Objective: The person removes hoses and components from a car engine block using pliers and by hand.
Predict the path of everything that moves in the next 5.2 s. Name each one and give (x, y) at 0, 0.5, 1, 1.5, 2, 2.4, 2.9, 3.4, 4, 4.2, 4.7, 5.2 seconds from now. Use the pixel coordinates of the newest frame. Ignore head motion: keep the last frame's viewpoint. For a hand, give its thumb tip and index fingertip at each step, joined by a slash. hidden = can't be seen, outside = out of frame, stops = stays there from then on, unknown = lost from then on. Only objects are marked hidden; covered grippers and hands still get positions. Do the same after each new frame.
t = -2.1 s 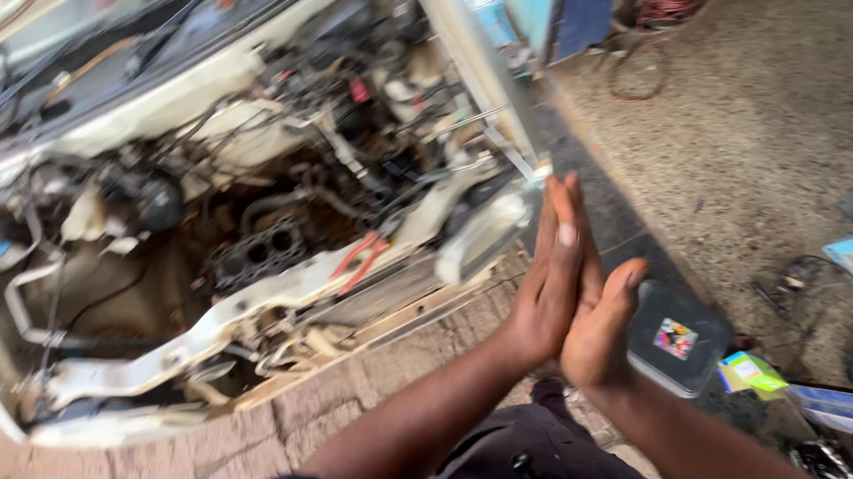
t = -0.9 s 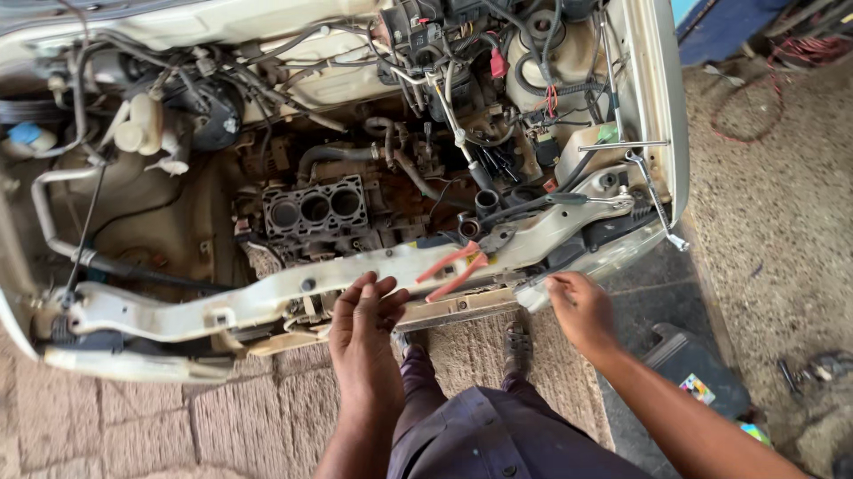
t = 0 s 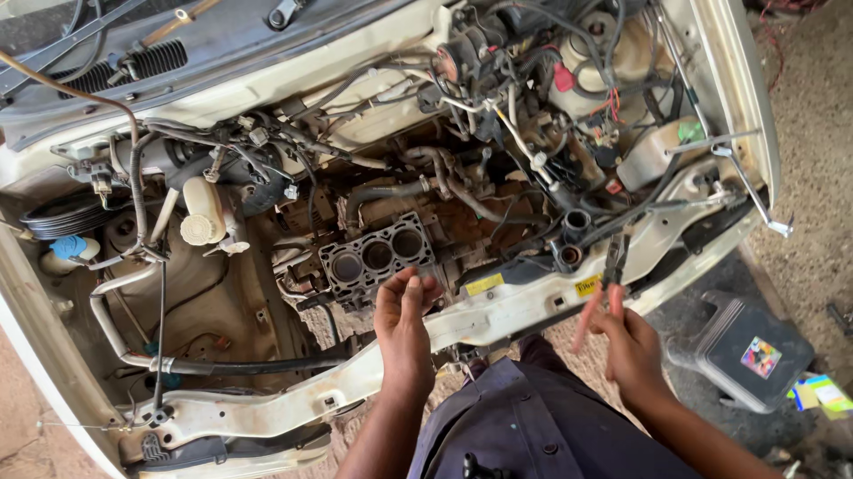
red-handled pliers: (609, 286) (445, 164) (432, 152) (435, 155) (425, 153) (424, 151) (426, 146) (413, 134) (403, 125) (403, 123) (381, 120) (387, 121)
left hand: (413, 283)/(416, 274) (441, 272)/(423, 286) (425, 270)/(419, 276) (419, 275)/(416, 280) (418, 275)/(417, 280) (417, 274)/(416, 278) (415, 275)/(413, 279) (431, 181)/(428, 184) (452, 156)/(456, 158) stops
right hand: (602, 315)/(594, 321) (480, 218)/(486, 225) (458, 199)/(468, 197) (463, 194)/(471, 179) (468, 200)/(480, 170) (467, 195)/(471, 163) (466, 195)/(475, 170) (463, 176)/(470, 172) (471, 182)/(489, 167) (472, 179)/(491, 163) (459, 175)/(465, 164) (457, 177)/(483, 168)

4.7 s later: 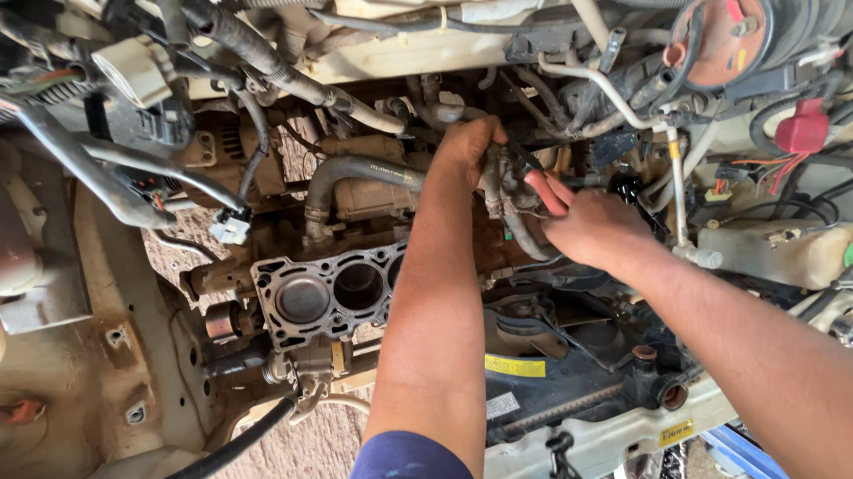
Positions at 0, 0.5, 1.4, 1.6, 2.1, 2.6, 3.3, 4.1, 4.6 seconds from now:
red-handled pliers: (542, 182) (537, 177) (536, 164) (541, 160) (538, 154) (531, 155) (532, 147) (531, 190) (517, 176)
left hand: (503, 132)/(503, 130) (507, 129)/(504, 125) (502, 129)/(499, 125) (507, 131)/(500, 124) (507, 132)/(503, 128) (506, 129)/(498, 127) (485, 142)/(480, 141) (509, 199)/(472, 178) (463, 210)/(427, 190)
right hand: (544, 226)/(545, 188) (531, 218)/(570, 206) (536, 215)/(571, 174) (565, 208)/(586, 169) (576, 173)/(588, 141) (566, 212)/(588, 163) (573, 197)/(590, 142) (517, 205)/(583, 207) (507, 202)/(561, 189)

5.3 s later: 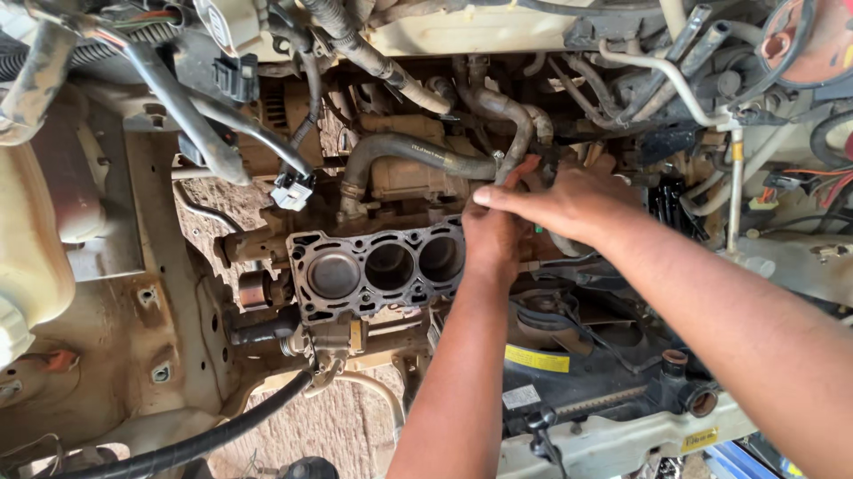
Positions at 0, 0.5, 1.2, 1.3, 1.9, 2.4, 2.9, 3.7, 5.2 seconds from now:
red-handled pliers: (536, 165) (539, 170) (551, 166) (568, 162) (603, 172) (589, 156) (592, 173) (576, 176) (571, 178)
short bent rubber hose: (522, 122) (522, 123) (522, 118) (517, 118) (502, 128) stops
left hand: (514, 177)/(517, 184) (509, 178)/(520, 164) (524, 170)/(528, 166) (539, 173)/(535, 175) (566, 162)/(576, 163) (566, 146)/(574, 155) (562, 147)/(584, 153) (537, 146)/(577, 140) (551, 141)/(582, 135)
right hand: (489, 197)/(574, 176) (486, 217)/(573, 170) (532, 207)/(585, 170) (563, 198)/(598, 165) (569, 193)/(587, 192) (607, 192)/(607, 169) (592, 184)/(581, 148) (547, 179)/(580, 163) (550, 183)/(552, 171)

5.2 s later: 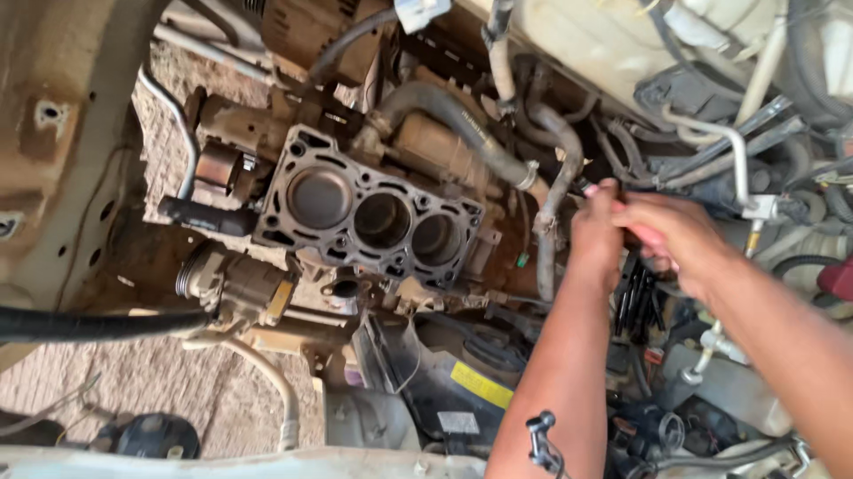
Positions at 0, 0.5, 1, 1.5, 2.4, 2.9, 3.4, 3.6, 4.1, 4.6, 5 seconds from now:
red-handled pliers: (626, 217) (628, 190) (659, 197) (646, 214) (774, 458) (747, 446) (718, 432) (711, 385) (690, 358) (596, 123) (593, 128)
short bent rubber hose: (572, 146) (572, 146) (572, 146) (592, 159) (563, 151) (548, 159) (569, 152) (569, 139) (573, 153) stops
left hand: (604, 186)/(624, 195) (605, 156)/(631, 184) (543, 184)/(552, 185) (573, 212)/(544, 204) (590, 121)/(590, 119) (592, 141)/(596, 127) (577, 200)/(562, 174) (555, 209)/(539, 180) (555, 217)/(533, 208) (546, 229)/(533, 226) (546, 226)/(534, 226)
right hand: (611, 212)/(604, 208) (626, 190)/(651, 215) (659, 176)/(628, 186) (641, 205)/(625, 225) (781, 473)/(747, 428) (738, 460)/(719, 418) (709, 445)/(702, 396) (701, 437)/(690, 376) (674, 431)/(704, 358) (599, 150)/(601, 153) (594, 150)/(594, 151)

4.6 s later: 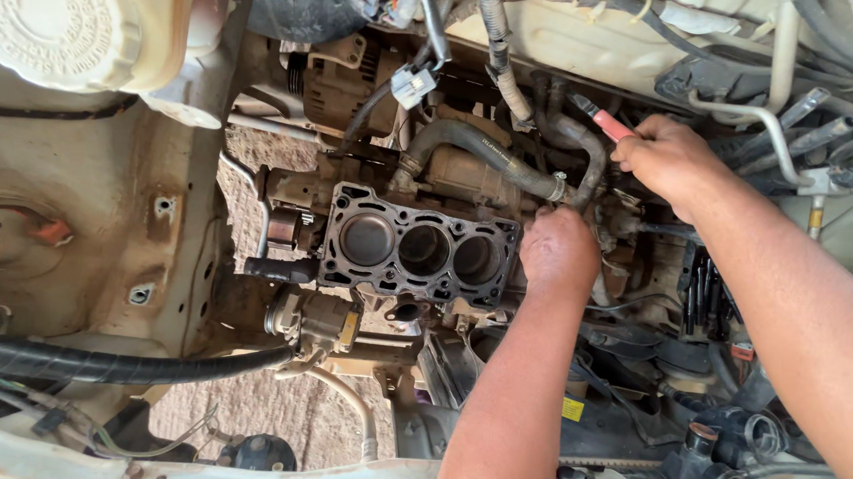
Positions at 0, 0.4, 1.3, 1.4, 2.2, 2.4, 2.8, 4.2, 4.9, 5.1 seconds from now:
red-handled pliers: (612, 125) (612, 129) (608, 128) (609, 125) (612, 109) (602, 117) (610, 117) (611, 98) (610, 105) (603, 102)
short bent rubber hose: (596, 152) (592, 151) (588, 151) (588, 153) (589, 145) (594, 146) (590, 145) (590, 145) (595, 134) (578, 119)
left hand: (576, 232)/(565, 229) (577, 228)/(566, 230) (571, 231)/(566, 228) (570, 228)/(565, 224) (574, 226)/(554, 205) (583, 221)/(564, 201) (599, 210)/(568, 194) (584, 214)/(571, 189) (614, 163)/(573, 150) (611, 133)/(549, 118)
right hand: (618, 150)/(622, 152) (616, 150)/(618, 149) (615, 165)/(616, 128) (619, 162)/(616, 139) (639, 150)/(643, 142) (627, 158)/(619, 102) (638, 159)/(624, 108) (641, 130)/(621, 102) (636, 146)/(619, 94) (626, 134)/(594, 88)

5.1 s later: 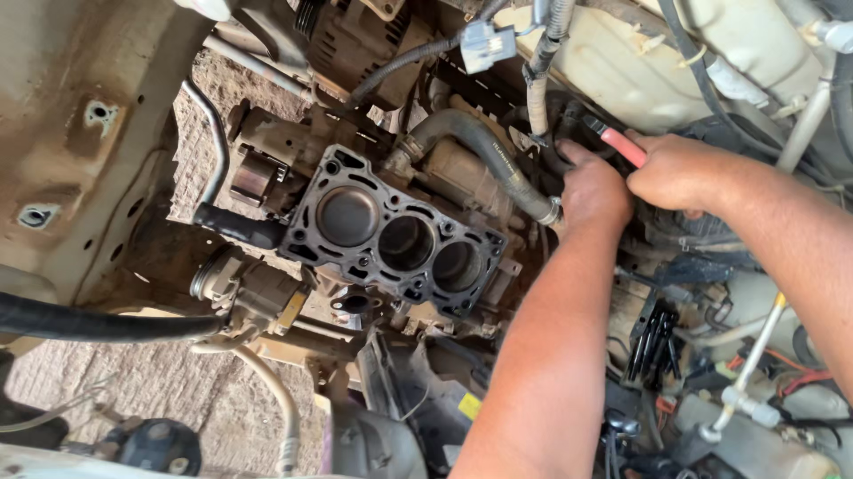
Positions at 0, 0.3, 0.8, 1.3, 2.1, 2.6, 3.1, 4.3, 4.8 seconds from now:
red-handled pliers: (620, 142) (622, 145) (622, 149) (623, 188) (626, 396) (555, 321) (536, 249) (525, 176) (528, 170)
short bent rubber hose: (584, 153) (572, 166) (554, 187) (520, 180) (533, 315) (531, 252) (513, 214) (524, 225) (525, 220)
left hand: (615, 176)/(556, 144) (576, 136)/(551, 140) (606, 132)/(554, 119) (581, 208)/(578, 181) (580, 282)/(553, 249) (590, 245)/(560, 226) (548, 205)/(517, 207) (563, 196)/(534, 210) (557, 201)/(534, 205)
right hand: (637, 181)/(612, 126) (643, 182)/(617, 129) (617, 174)/(628, 117) (639, 238)/(619, 179) outside/(634, 401) (603, 294)/(586, 305) (580, 109)/(573, 106) (562, 114)/(578, 114) (581, 127)/(582, 115)

